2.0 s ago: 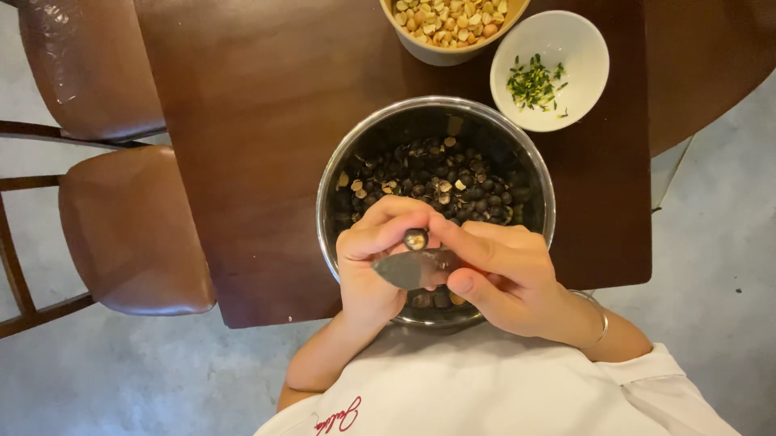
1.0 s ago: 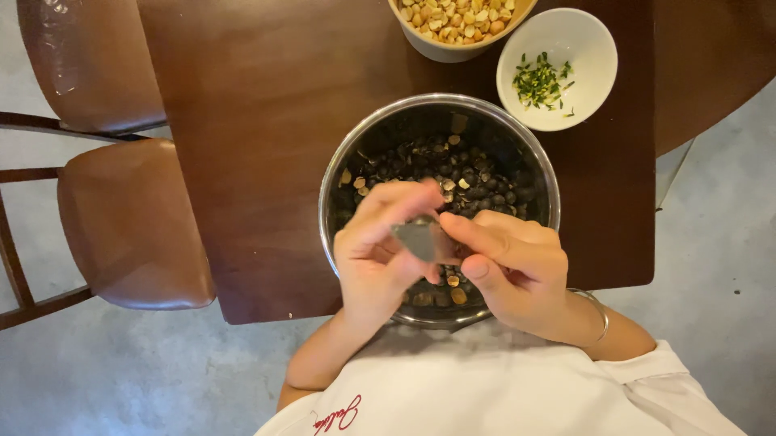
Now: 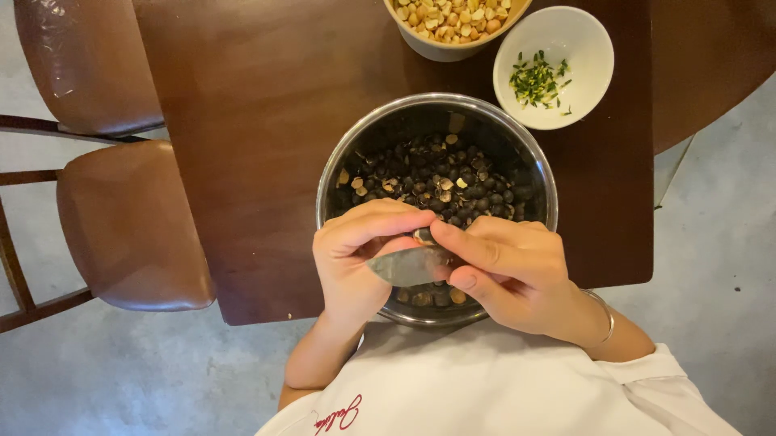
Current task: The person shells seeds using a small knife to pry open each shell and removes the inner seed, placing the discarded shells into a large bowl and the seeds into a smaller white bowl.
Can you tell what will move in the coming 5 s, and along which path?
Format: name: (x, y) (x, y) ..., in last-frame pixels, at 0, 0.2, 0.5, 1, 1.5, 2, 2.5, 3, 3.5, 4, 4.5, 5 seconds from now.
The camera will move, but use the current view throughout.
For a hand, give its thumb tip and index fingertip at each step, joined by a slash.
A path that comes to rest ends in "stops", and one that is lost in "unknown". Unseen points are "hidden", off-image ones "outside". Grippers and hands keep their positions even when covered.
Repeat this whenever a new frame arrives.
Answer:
small knife with orange handle: (427, 265) (426, 263) (487, 183) (435, 264) (432, 256) (440, 267) (447, 245) (428, 252) (431, 256) (462, 208) (419, 259) (427, 269)
dark-shelled lotus seed: (424, 236) (425, 234) (427, 234) (429, 234) (422, 232) (431, 240) (424, 230) (417, 221) (420, 231) (406, 221) (409, 235) (415, 241)
left hand: (419, 243)/(422, 216) (420, 237)/(426, 217) (447, 263)/(454, 247) (429, 250)/(398, 188) (413, 240)/(360, 207) (420, 245)/(358, 220) (419, 241)/(363, 221) (407, 233)/(356, 215) (410, 234)/(360, 226) (402, 231)/(351, 221) (406, 244)/(354, 236) (409, 246)/(347, 223)
right hand: (450, 272)/(437, 226) (456, 274)/(443, 231) (504, 234)/(482, 188) (460, 271)/(445, 216) (457, 264)/(441, 217) (463, 271)/(440, 222) (484, 255)/(456, 210) (448, 263)/(430, 217) (454, 266)/(440, 218) (501, 221)/(471, 172) (453, 261)/(435, 219) (454, 274)/(430, 230)

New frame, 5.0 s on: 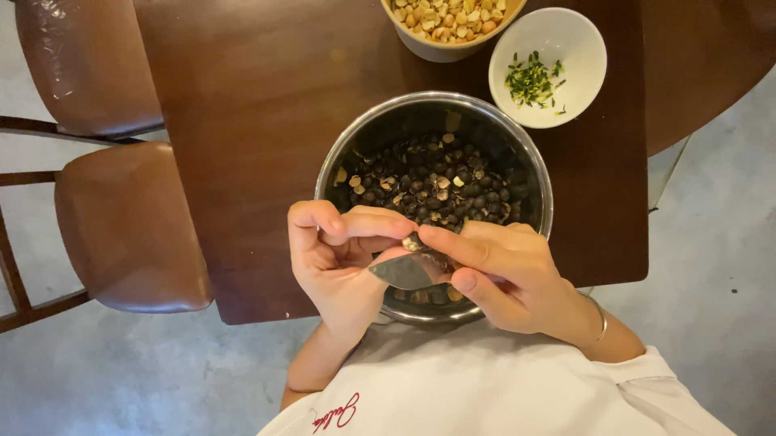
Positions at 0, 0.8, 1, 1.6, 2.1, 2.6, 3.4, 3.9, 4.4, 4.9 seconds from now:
small knife with orange handle: (424, 269) (451, 231) (433, 247) (429, 270) (444, 249) (458, 254) (452, 264) (451, 274) (458, 261) (442, 269)
dark-shelled lotus seed: (412, 241) (416, 228) (414, 225) (418, 242) (422, 255) (427, 249) (438, 246) stops
left hand: (407, 246)/(344, 224) (407, 235)/(350, 220) (404, 239)/(358, 220) (413, 247)/(361, 217) (424, 252)/(362, 223) (429, 258)/(363, 239) (427, 264)/(388, 263) (423, 272)/(385, 271) (431, 260)/(379, 279) (423, 267)/(385, 256)
right hand: (452, 274)/(428, 229) (476, 246)/(452, 194) (459, 260)/(434, 218) (456, 274)/(433, 225) (472, 262)/(441, 219) (487, 258)/(454, 205) (483, 270)/(439, 221) (480, 281)/(436, 221) (486, 272)/(438, 222) (470, 285)/(440, 218)

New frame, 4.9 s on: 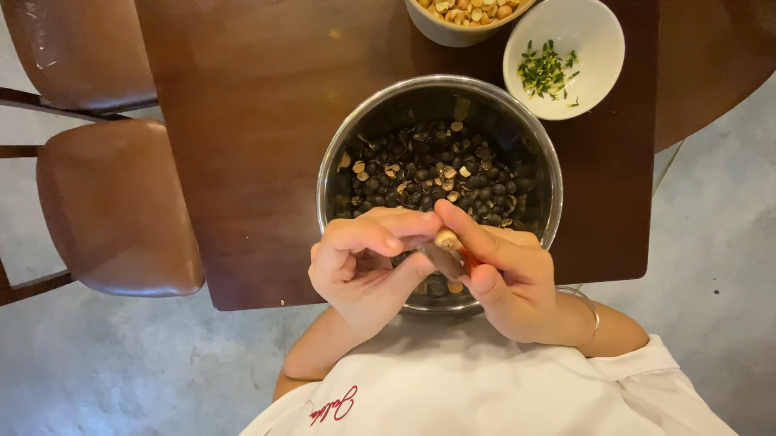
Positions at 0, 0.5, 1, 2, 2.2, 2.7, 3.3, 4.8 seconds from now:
small knife with orange handle: (449, 260) (435, 276) (438, 252) (514, 150) outside (438, 232) (446, 238) (694, 51)
dark-shelled lotus seed: (446, 239) (437, 247) (439, 234) (427, 206) (423, 194) (375, 205) (386, 220) hidden
left hand: (429, 258)/(391, 246) (429, 244)/(385, 242) (430, 233)/(388, 237) (418, 212)/(385, 180) (408, 201)/(379, 175) (368, 209)/(317, 203) (377, 226)/(329, 232) (445, 52)/(419, 35)
right hand: (478, 278)/(448, 208) (469, 282)/(435, 220) (469, 266)/(435, 205) (544, 176)/(488, 144) (506, 11)/outside (468, 254)/(442, 219) (471, 258)/(448, 225) (639, 62)/(655, 18)

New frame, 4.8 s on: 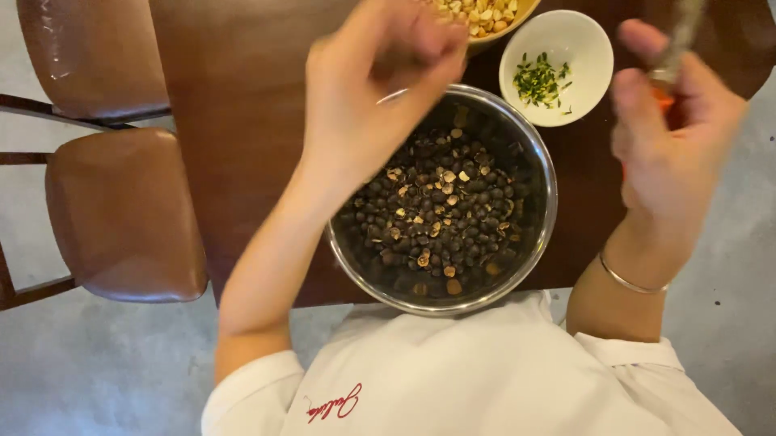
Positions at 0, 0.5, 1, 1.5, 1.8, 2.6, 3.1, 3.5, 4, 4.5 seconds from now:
small knife with orange handle: (668, 70) (716, 120) (649, 112) (650, 116) (664, 122) (660, 125) (649, 128) (660, 132) (647, 127) (646, 136)
left hand: (441, 68)/(418, 52) (429, 150)/(425, 139) (414, 249)/(436, 161) (426, 254)/(451, 229) (417, 201)/(435, 204) (437, 282)/(466, 276) (403, 216)/(412, 207) (393, 268)/(446, 210) (418, 226)/(422, 216) (433, 227)/(433, 222)
right hand: (619, 80)/(633, 41) (708, 130)/(738, 89) (638, 133)/(651, 88) (639, 137)/(644, 98) (656, 136)/(659, 102) (650, 142)/(667, 100) (638, 150)/(651, 109) (647, 148)/(658, 110) (635, 148)/(640, 117) (638, 155)/(631, 123)

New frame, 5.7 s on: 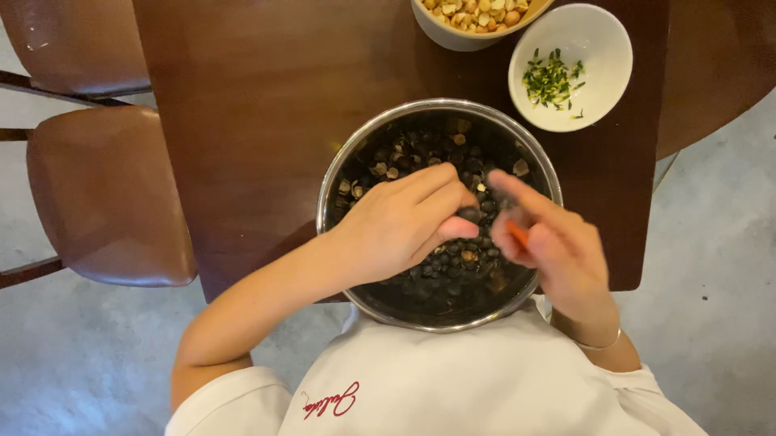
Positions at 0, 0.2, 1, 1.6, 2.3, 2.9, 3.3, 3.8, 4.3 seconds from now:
small knife with orange handle: (509, 218) (474, 234) (474, 226) (491, 181) (502, 188) (474, 223) (481, 229) (481, 217) (473, 230)
dark-shelled lotus seed: (468, 214) (465, 214) (470, 197) (475, 184) (484, 191) (488, 202) (495, 207) (490, 202) (483, 211)
left hand: (476, 237)/(465, 212) (460, 232)/(462, 219) (467, 230)/(453, 203) (467, 198)/(459, 173) (487, 207)/(481, 175) (476, 223)/(478, 208) (479, 230)/(478, 218) (476, 226)/(482, 212) (448, 224)/(482, 207)
right hand: (540, 230)/(502, 183) (497, 253)/(480, 208) (501, 248)/(477, 209) (513, 197)/(493, 196) (525, 218)/(514, 202) (484, 242)/(508, 212) (487, 248)/(520, 208) (489, 242)/(505, 215) (487, 253)/(500, 221)

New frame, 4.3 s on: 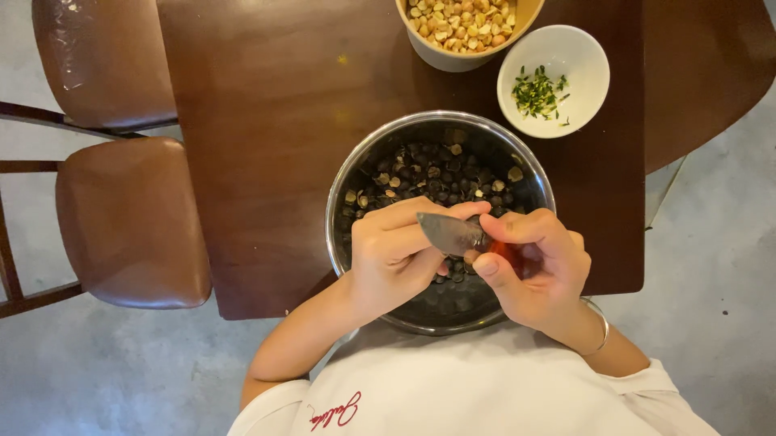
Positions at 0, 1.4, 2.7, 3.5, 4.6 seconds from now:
small knife with orange handle: (468, 239) (455, 259) (460, 246) (467, 234) (472, 226)
dark-shelled lotus seed: (475, 220) (454, 234) (471, 228) hidden (435, 213)
left hand: (444, 233)/(474, 216) (440, 242)/(457, 216) (468, 243)/(469, 223) (473, 248)/(461, 231) (423, 217)/(460, 217)
right hand: (482, 260)/(494, 230) (473, 273)/(472, 232) (478, 265)/(486, 236) (488, 263)/(491, 237) (498, 249)/(473, 196)

